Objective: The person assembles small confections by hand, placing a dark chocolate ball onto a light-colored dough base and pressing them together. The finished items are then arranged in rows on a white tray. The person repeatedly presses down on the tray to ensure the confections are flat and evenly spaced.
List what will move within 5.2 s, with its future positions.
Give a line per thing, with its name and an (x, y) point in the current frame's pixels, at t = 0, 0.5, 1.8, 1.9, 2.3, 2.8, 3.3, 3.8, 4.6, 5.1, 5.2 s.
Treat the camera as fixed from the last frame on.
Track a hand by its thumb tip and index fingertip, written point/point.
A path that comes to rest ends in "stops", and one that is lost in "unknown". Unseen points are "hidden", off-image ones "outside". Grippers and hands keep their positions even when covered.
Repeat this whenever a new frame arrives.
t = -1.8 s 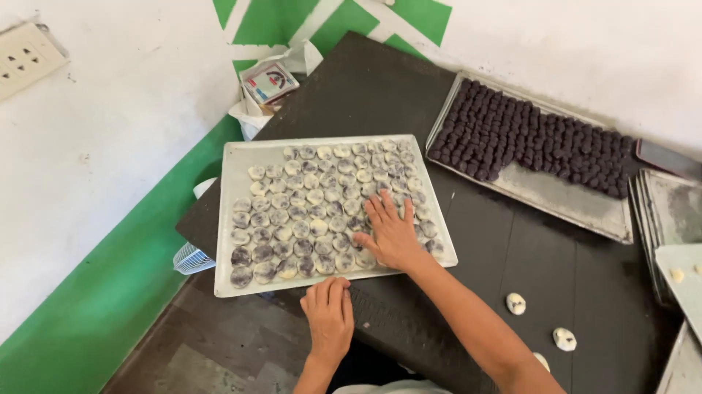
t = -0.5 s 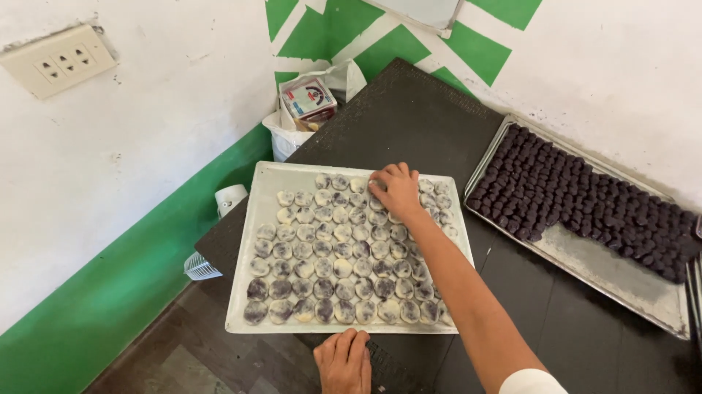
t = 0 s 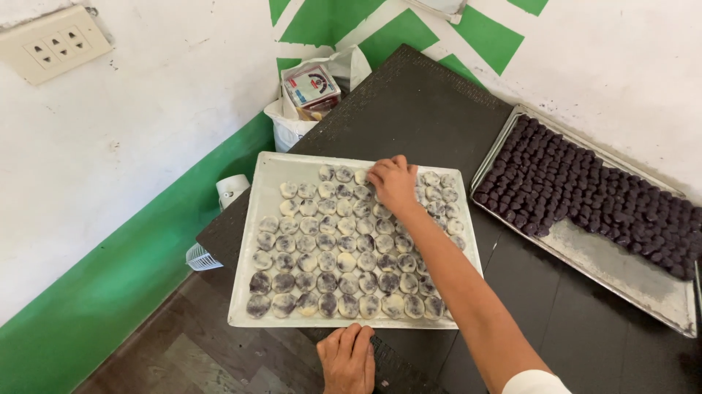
white tray of flattened confections: (356, 240) (356, 240) (356, 240) (356, 240) (356, 240) (356, 240) (356, 240) (356, 240) (361, 244) (364, 244) (374, 240)
left hand: (372, 342)/(371, 330) (371, 342)/(371, 329) (257, 326)/(258, 314) (237, 313)/(235, 300) (253, 298)/(242, 274) (254, 298)/(240, 274) (256, 296)/(242, 273) (255, 298)/(243, 274) (229, 285)/(238, 288) (290, 344)/(279, 330) (353, 347)/(353, 325)
right hand: (367, 173)/(367, 169) (354, 184)/(356, 174) (337, 320)/(353, 265) (334, 329)/(349, 273) (323, 323)/(340, 269) (331, 229)/(358, 194) (332, 189)/(349, 160) (308, 193)/(320, 164) (458, 256)/(484, 241) (519, 279)/(516, 251) (545, 315)/(536, 294)

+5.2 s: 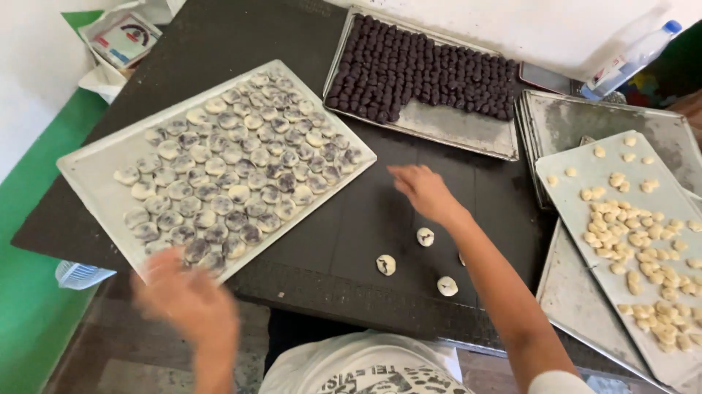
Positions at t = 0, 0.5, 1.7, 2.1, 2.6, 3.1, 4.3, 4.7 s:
filled dough round: (386, 265) hidden (107, 153) (107, 147) (105, 150) stops
filled dough round: (426, 236) (429, 235) (136, 145) (118, 140) (122, 141) stops
left hand: (202, 267)/(194, 248) (393, 277)/(386, 264) (106, 149)/(99, 147) (116, 149)/(105, 142) (36, 144)/(29, 128) (78, 254)/(71, 242) (113, 275)/(118, 265) (116, 273)/(121, 265)
right hand: (398, 181)/(389, 168) (424, 239)/(427, 229) (131, 141)/(134, 136) (119, 157)/(106, 131) (92, 181)/(89, 141) (197, 320)/(176, 263) (178, 309)/(160, 240) (163, 285)/(145, 223)

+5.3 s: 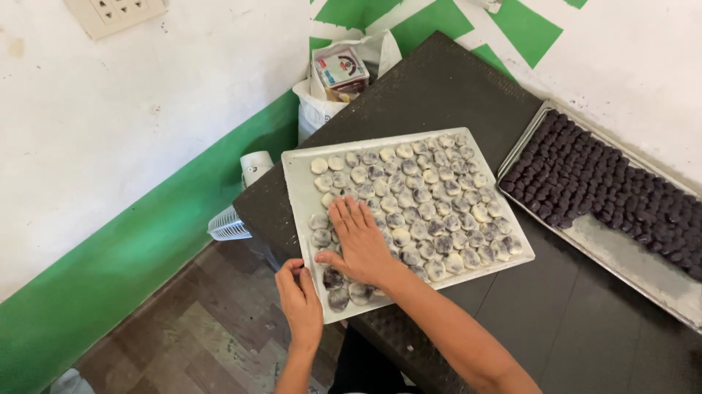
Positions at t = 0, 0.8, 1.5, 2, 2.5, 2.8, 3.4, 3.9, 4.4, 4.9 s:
filled dough round: outside outside outside outside outside (570, 349) (317, 184) (314, 184) hidden hidden
filled dough round: outside outside outside outside outside outside (289, 182) (293, 182) (299, 176) (304, 185)
right hand: (317, 255)/(330, 203) (316, 203)/(329, 161) (302, 199)/(316, 160) (465, 301)/(461, 283) outside (570, 351)/(566, 335) (314, 199)/(312, 194) (312, 204)/(307, 195) (286, 246)/(301, 200) (308, 214)/(322, 179)

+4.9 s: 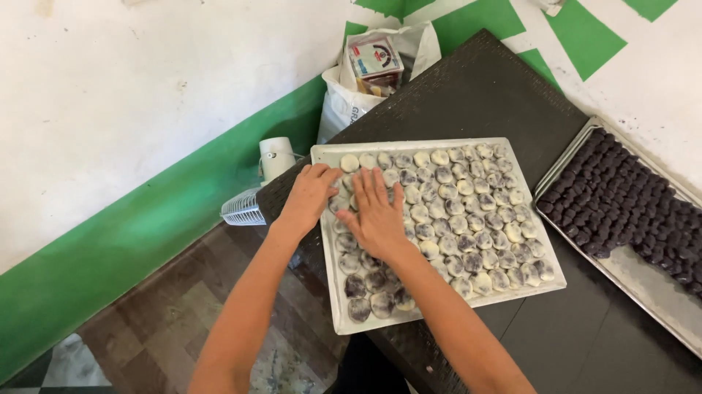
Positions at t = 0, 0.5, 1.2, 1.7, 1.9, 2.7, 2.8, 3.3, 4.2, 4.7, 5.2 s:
left hand: (338, 186)/(341, 174) (309, 186)/(316, 167) (310, 210)/(319, 196) (310, 208)/(320, 198) (310, 207)/(319, 198) (312, 210)/(318, 196) (313, 211)/(319, 196) (310, 210)/(320, 187) (303, 202)/(313, 186) (318, 204)/(312, 193) (517, 262)/(504, 268)
right hand: (338, 213)/(354, 177) (314, 219)/(329, 178) (326, 383)/(348, 311) (320, 333)/(344, 266) (322, 315)/(345, 252) (317, 260)/(335, 210) (320, 247)/(336, 200) (324, 217)/(343, 178) (324, 240)/(335, 197) (407, 352)/(426, 307) outside

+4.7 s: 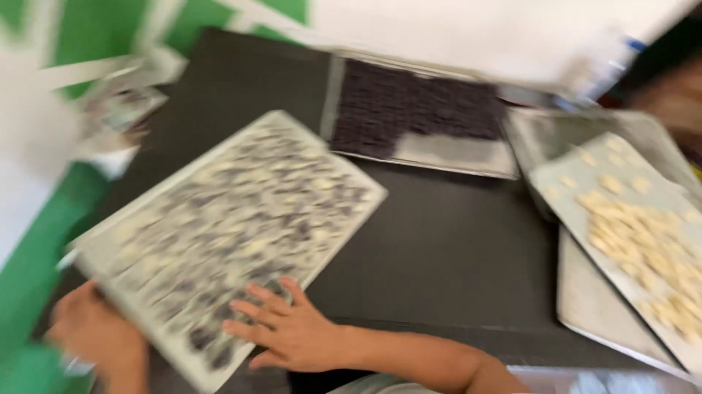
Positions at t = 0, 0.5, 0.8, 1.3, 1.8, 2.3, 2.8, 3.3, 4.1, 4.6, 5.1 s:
pale dough base: hidden hidden (589, 200) (554, 207) (515, 216) (472, 225) (467, 225) (467, 225) (467, 225) (473, 228) (469, 231)
small pale dough scrap: hidden hidden hidden hidden hidden (463, 241) (473, 259) stops
dark chocolate ball: hidden hidden hidden hidden hidden hidden hidden (502, 136) (478, 214) (483, 221) (478, 224)
left hand: (119, 292)/(104, 287) (327, 208)/(319, 221) (568, 191)/(565, 189) (551, 199)/(563, 197) (456, 213)/(454, 219) (468, 242)/(465, 241) (457, 275)/(475, 253) (415, 268)/(430, 255) (464, 218)/(469, 207) (478, 220)/(481, 211) (477, 223)/(478, 221)
right hand: (248, 365)/(230, 318) (587, 236)/(575, 230) (592, 204)/(594, 191) (592, 195)/(593, 191) (468, 220)/(469, 215) (464, 186)/(464, 172) (477, 150)/(479, 153) (499, 139)/(503, 134) (490, 212)/(485, 209) (501, 204)/(499, 201) (497, 208)/(491, 201)

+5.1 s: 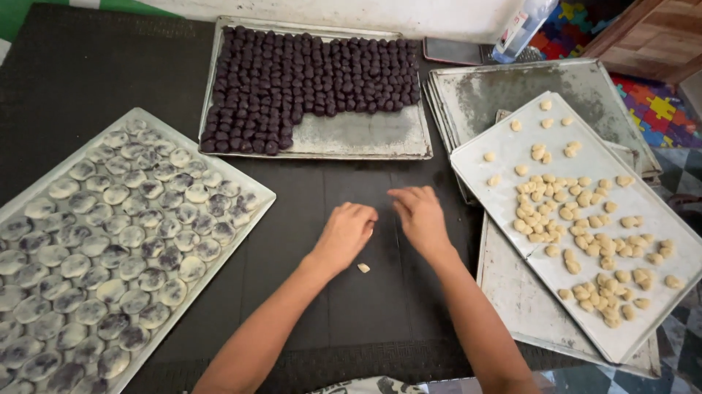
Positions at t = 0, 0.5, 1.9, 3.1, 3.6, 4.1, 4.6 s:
pale dough base: (365, 234) (363, 236) (317, 277) (310, 287) (294, 292) outside outside
left hand: (373, 224)/(374, 222) (366, 236)/(366, 209) (315, 276)/(318, 250) (246, 323)/(240, 293) outside outside outside
right hand: (395, 203)/(389, 195) (363, 226)/(362, 227) (310, 292)/(312, 276) (275, 266)/(266, 231) (291, 298)/(303, 285) outside outside

